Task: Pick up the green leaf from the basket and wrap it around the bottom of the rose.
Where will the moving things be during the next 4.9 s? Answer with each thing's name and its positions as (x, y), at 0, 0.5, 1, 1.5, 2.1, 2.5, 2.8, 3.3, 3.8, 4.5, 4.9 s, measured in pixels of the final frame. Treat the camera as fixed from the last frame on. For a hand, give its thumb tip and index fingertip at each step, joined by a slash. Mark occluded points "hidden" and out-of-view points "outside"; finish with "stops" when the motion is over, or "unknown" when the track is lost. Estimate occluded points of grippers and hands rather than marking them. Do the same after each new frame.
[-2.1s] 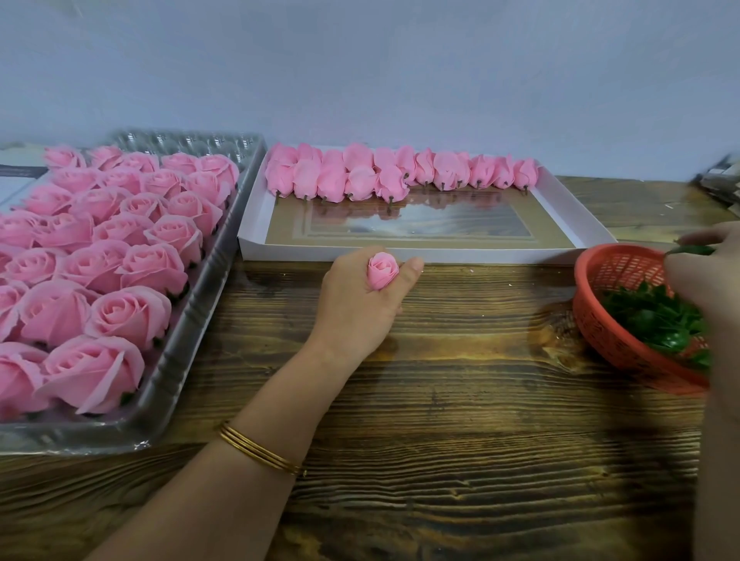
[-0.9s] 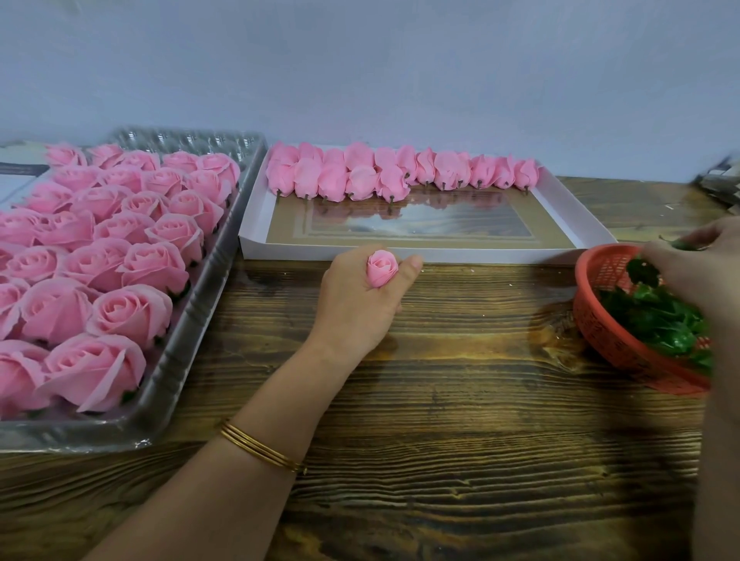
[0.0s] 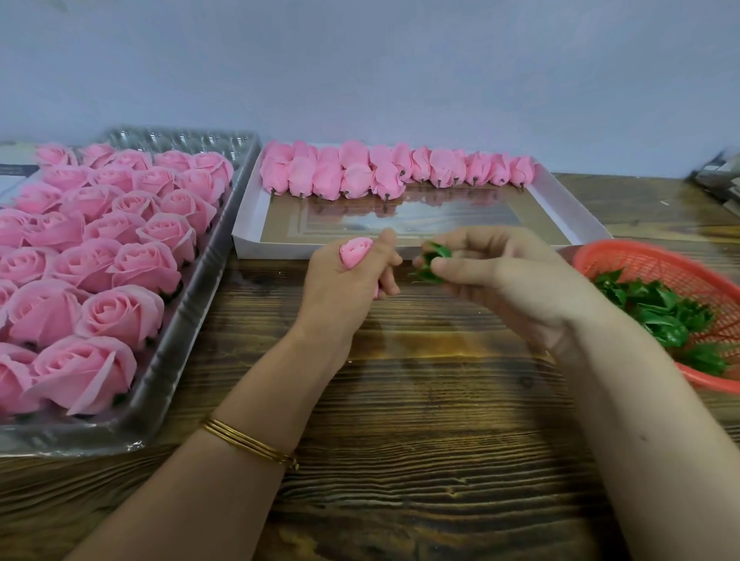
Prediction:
pink rose head: (356, 252) (346, 251) (345, 251) (345, 250) (345, 249) (351, 249) (351, 249) (352, 249) (371, 261) (371, 262) (377, 266)
green leaf calyx: (432, 263) (377, 307) (379, 294) (375, 293) (376, 285) (379, 281) (379, 281) (377, 281) (380, 277) stops
left hand: (391, 230)/(400, 263) (372, 209)/(380, 247) (367, 204)/(382, 241) (371, 203)/(388, 245) (369, 205)/(396, 257) (379, 211)/(399, 254) (376, 212)/(386, 258) (372, 214)/(382, 258) (370, 213)/(410, 245) (370, 215)/(407, 250) (381, 219)/(414, 249)
right hand: (431, 272)/(421, 255) (375, 330)/(378, 299) (367, 314)/(371, 292) (375, 317)/(365, 287) (373, 309)/(366, 281) (373, 305)/(374, 259) (378, 300)/(373, 268) (378, 292)/(367, 276) (375, 294)/(378, 270) (367, 293)/(387, 274) (370, 297)/(382, 267)

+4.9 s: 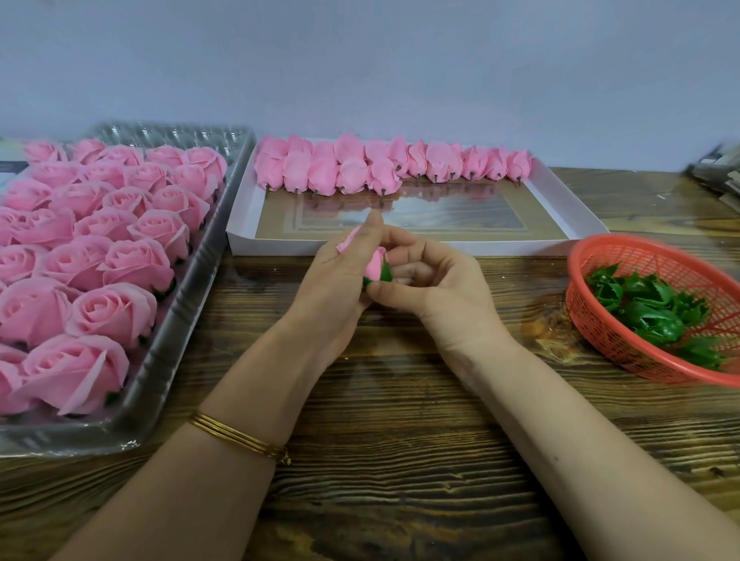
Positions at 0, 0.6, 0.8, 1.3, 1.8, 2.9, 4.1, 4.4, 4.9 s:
pink rose head: (372, 261) (383, 231) (380, 238) (373, 248) (373, 251) (396, 266) (392, 262) (380, 255) (374, 254)
green leaf calyx: (382, 273) (404, 258) (395, 254) hidden hidden hidden hidden hidden hidden
left hand: (377, 214)/(410, 245) (406, 243)/(398, 239) (425, 261)/(428, 251) (421, 257)/(424, 261) (412, 251)/(407, 268) (434, 275)/(434, 294) (412, 267)/(418, 269) (409, 259)/(414, 268) (411, 253)/(410, 264)
right hand: (366, 293)/(378, 263) (385, 273)/(400, 248) (380, 277)/(409, 247) (378, 298)/(400, 252) (425, 255)/(418, 230) (375, 261)/(364, 249) (363, 265)/(376, 248) (354, 275)/(367, 243) (398, 232)/(377, 243)

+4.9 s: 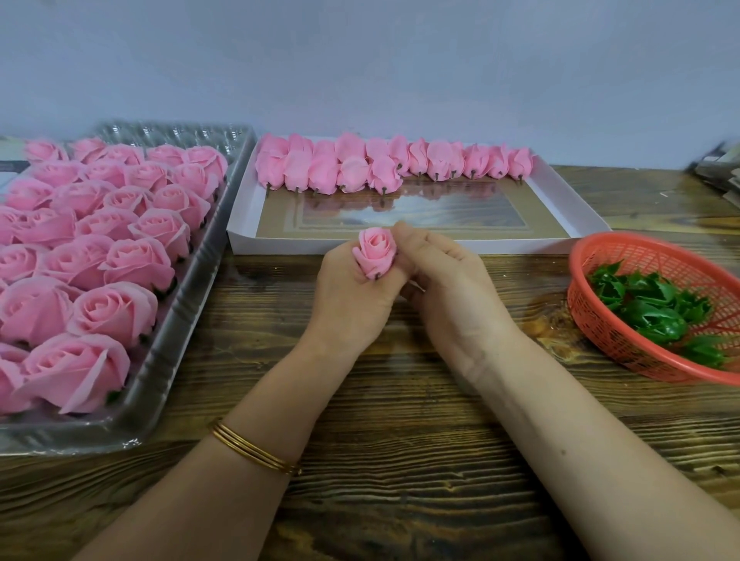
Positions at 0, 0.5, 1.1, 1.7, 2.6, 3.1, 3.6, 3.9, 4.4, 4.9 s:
pink rose head: (375, 252) (372, 252) (398, 271) (407, 268) (390, 261) (387, 260) (398, 265) (412, 282) (411, 271) (411, 270)
left hand: (412, 252)/(411, 263) (407, 254)/(411, 255) (440, 279)/(423, 294) (440, 297)/(441, 295) (435, 269)/(433, 277) (434, 268)/(436, 270) (443, 275)/(426, 291) (455, 307)/(442, 309) (435, 308)/(434, 307) (436, 296)/(446, 280)
right hand: (399, 231)/(378, 242) (388, 246)/(379, 242) (406, 255)/(397, 244) (385, 284)/(379, 263) (407, 239)/(395, 259) (408, 261)/(385, 261) (416, 246)/(414, 235) (398, 288)/(399, 271) (384, 296)/(371, 261) (374, 266)/(373, 256)

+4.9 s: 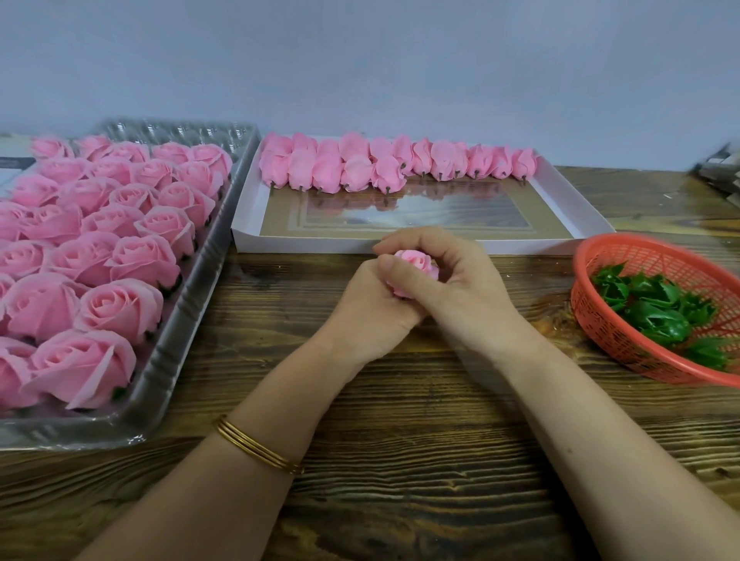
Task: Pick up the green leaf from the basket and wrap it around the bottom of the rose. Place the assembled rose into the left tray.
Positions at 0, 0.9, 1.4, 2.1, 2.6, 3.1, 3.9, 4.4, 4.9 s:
pink rose head: (415, 270) (378, 251) (367, 244) (367, 239) (368, 239) (366, 234) (388, 245) (387, 240) (344, 210)
left hand: (440, 295)/(450, 280) (424, 258)/(425, 271) (414, 243)/(407, 254) (417, 239)/(416, 251) (416, 244)/(414, 257) (419, 229)/(381, 191) (402, 240)/(388, 233) (397, 242)/(392, 234) (366, 225)/(360, 222)
right hand: (379, 265)/(377, 255) (438, 264)/(399, 240) (386, 285)/(368, 269) (381, 283)/(353, 259) (376, 282)/(353, 258) (377, 280)/(359, 259) (372, 287)/(363, 268) (370, 269)/(377, 246) (360, 282)/(372, 252)

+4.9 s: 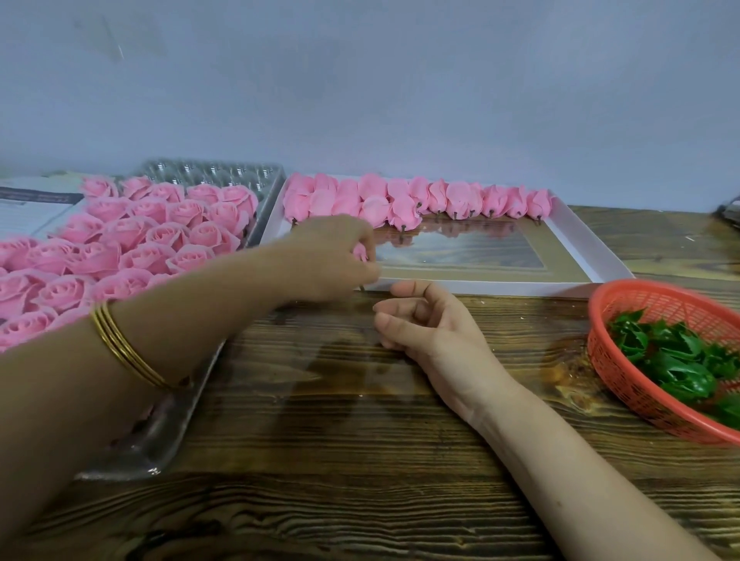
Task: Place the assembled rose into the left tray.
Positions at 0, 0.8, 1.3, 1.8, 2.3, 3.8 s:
left hand: (380, 267)/(375, 264) (67, 185)/(61, 181) unknown

